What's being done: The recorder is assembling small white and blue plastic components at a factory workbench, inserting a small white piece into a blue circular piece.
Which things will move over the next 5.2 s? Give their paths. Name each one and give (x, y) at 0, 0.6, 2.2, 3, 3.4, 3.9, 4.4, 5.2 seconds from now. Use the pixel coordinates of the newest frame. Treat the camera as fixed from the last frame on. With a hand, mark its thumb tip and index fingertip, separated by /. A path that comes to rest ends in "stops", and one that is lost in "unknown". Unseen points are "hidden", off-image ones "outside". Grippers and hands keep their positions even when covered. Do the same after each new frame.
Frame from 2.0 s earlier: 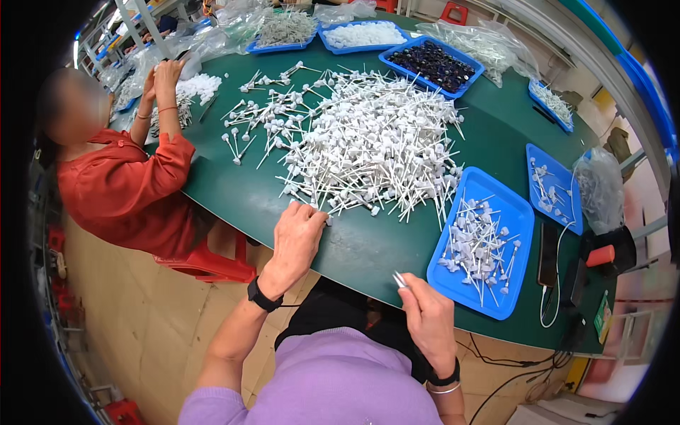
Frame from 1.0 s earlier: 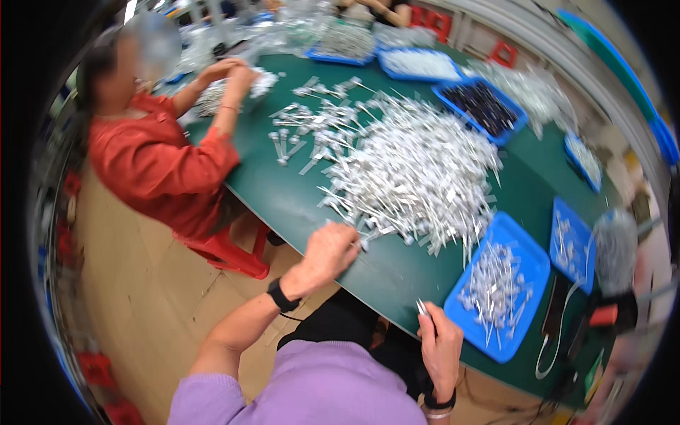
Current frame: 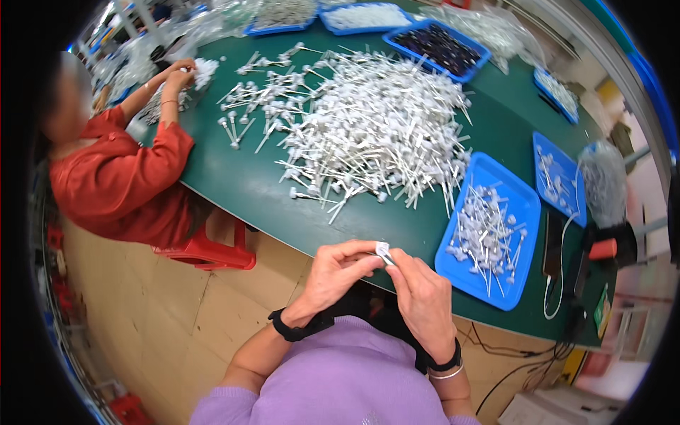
right hand: (393, 268)/(395, 253) (396, 273)/(395, 254) (396, 277)/(395, 260) (395, 266)/(377, 273) (392, 272)/(392, 258) (392, 270)/(394, 255) (392, 270)/(394, 256) (395, 264)/(380, 264)

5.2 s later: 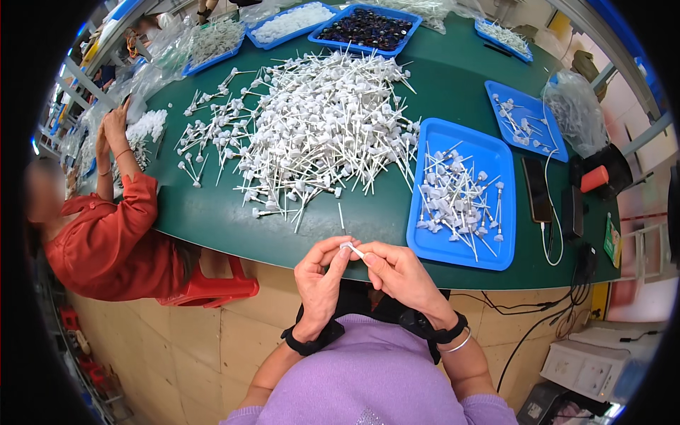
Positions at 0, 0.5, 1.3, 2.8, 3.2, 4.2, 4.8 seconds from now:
metal tweezers with white tips: (358, 253) (361, 250) (358, 251) (437, 251) (457, 245) (375, 252) (360, 252)
white plastic stem with head: (345, 242) (344, 240) (345, 242) (407, 236) hidden hidden hidden
white plastic stem with head: (259, 212) (259, 212) (259, 212) (259, 212) (259, 212) (343, 242) (351, 244)
left hand: (346, 249)/(347, 238) (344, 248)/(345, 233) (345, 248)/(346, 234) (400, 240)/(402, 223) (278, 221)/(278, 214) (357, 251)/(351, 237) (353, 255)/(352, 231)
right hand: (364, 254)/(351, 258) (369, 256)/(360, 248) (366, 263)/(362, 246) (438, 260)/(434, 244) (455, 251)/(450, 234) (377, 265)/(378, 245) (369, 261)/(366, 247)

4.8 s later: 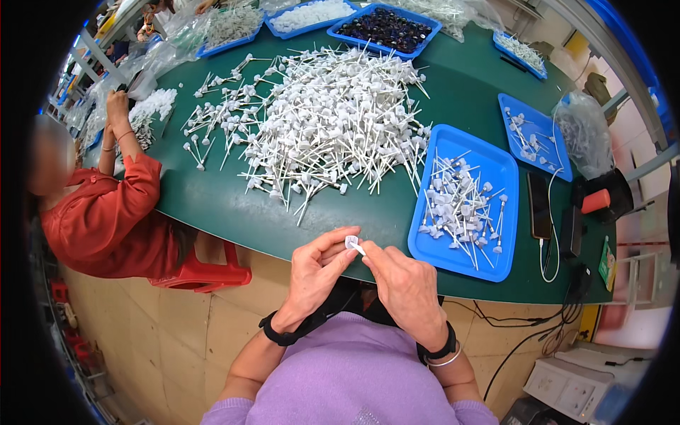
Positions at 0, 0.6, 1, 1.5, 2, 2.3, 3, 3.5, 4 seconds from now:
left hand: (353, 253)/(355, 229) (352, 254)/(354, 233) (351, 253)/(353, 230) (350, 254)/(351, 232) (348, 254)/(351, 232) (348, 249)/(352, 227) (347, 249)/(349, 236) (344, 241)/(346, 232) (346, 242)/(344, 232)
right hand: (369, 261)/(368, 247) (370, 269)/(364, 242) (366, 263)/(363, 243) (366, 263)/(363, 245) (367, 262)/(363, 247) (366, 258)/(364, 248) (362, 254)/(355, 258) (365, 255)/(362, 244) (360, 259)/(361, 241)

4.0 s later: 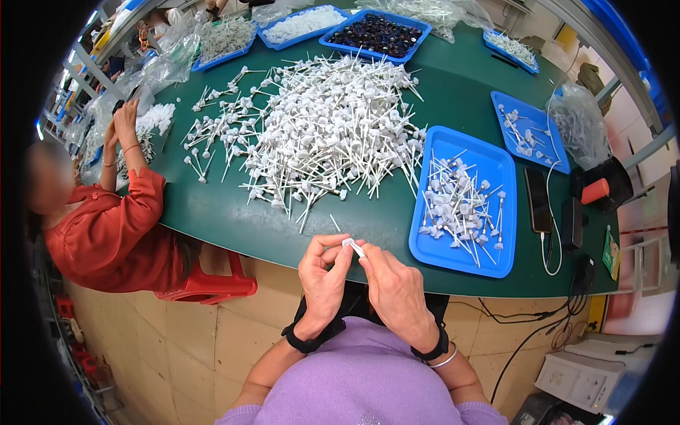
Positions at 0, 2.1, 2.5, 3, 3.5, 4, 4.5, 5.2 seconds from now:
metal tweezers with white tips: (359, 251) (360, 254) (356, 255) (356, 255) (359, 251) (354, 249) (432, 255) (393, 268)
left hand: (348, 247)/(345, 237) (349, 251)/(350, 237) (346, 252)/(348, 240) (339, 249)/(342, 237) (344, 244)/(348, 233) (344, 246)/(346, 236) (389, 249)/(391, 230) (333, 183)/(334, 178)
right hand: (363, 262)/(363, 245) (365, 255)/(355, 258) (362, 256)/(348, 262) (362, 257)/(346, 263) (364, 261)/(362, 250) (363, 262)/(360, 248) (438, 262)/(431, 248) (399, 275)/(397, 260)

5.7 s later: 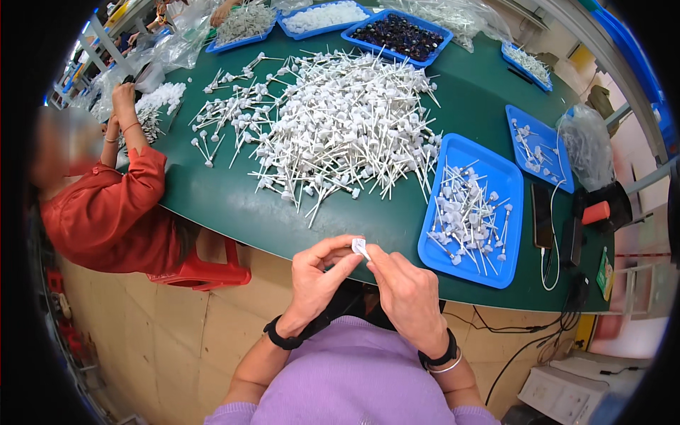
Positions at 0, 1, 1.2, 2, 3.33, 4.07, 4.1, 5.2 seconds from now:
white plastic stem with head: (358, 245) (356, 247) (355, 246) (354, 248) (353, 240) (353, 236) (353, 236) (354, 230)
left hand: (354, 258)/(358, 238) (353, 258)/(354, 240) (353, 257)/(354, 239) (352, 259)/(353, 240) (350, 245)/(352, 234) (353, 244)/(352, 232) stops
right hand: (372, 267)/(370, 245) (370, 266)/(370, 251) (370, 265)/(368, 250) (370, 265)/(368, 252) (370, 262)/(371, 249) (370, 258)/(371, 246) (370, 258)/(371, 246) (374, 251)/(358, 256)

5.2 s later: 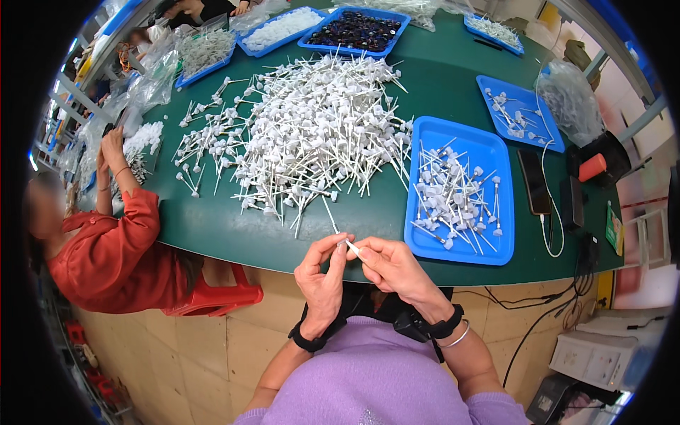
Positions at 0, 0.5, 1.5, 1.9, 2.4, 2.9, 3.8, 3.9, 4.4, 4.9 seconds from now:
metal tweezers with white tips: (354, 249) (367, 250) (426, 243) (399, 247) (350, 261) stops
white plastic stem with head: (334, 195) (334, 193) (336, 189) (353, 215) (341, 257) (343, 260) (342, 257) (343, 258) (340, 256) (339, 253)
left hand: (341, 245)/(341, 235) (344, 242)/(346, 232) (326, 199)/(330, 196) (344, 221)/(343, 215) (344, 270)/(342, 248) (346, 268)/(340, 253) (346, 267)/(340, 251) (347, 268)/(342, 251) (339, 266)/(340, 247) (337, 263)/(339, 247)
right hand: (361, 250)/(347, 257) (374, 256)/(371, 252) (429, 252)/(422, 240) (401, 258)/(397, 243) (358, 271)/(352, 253) (368, 276)/(354, 256) (361, 272)/(353, 256) (361, 272)/(353, 257) (357, 270)/(354, 260) (354, 265)/(343, 266)

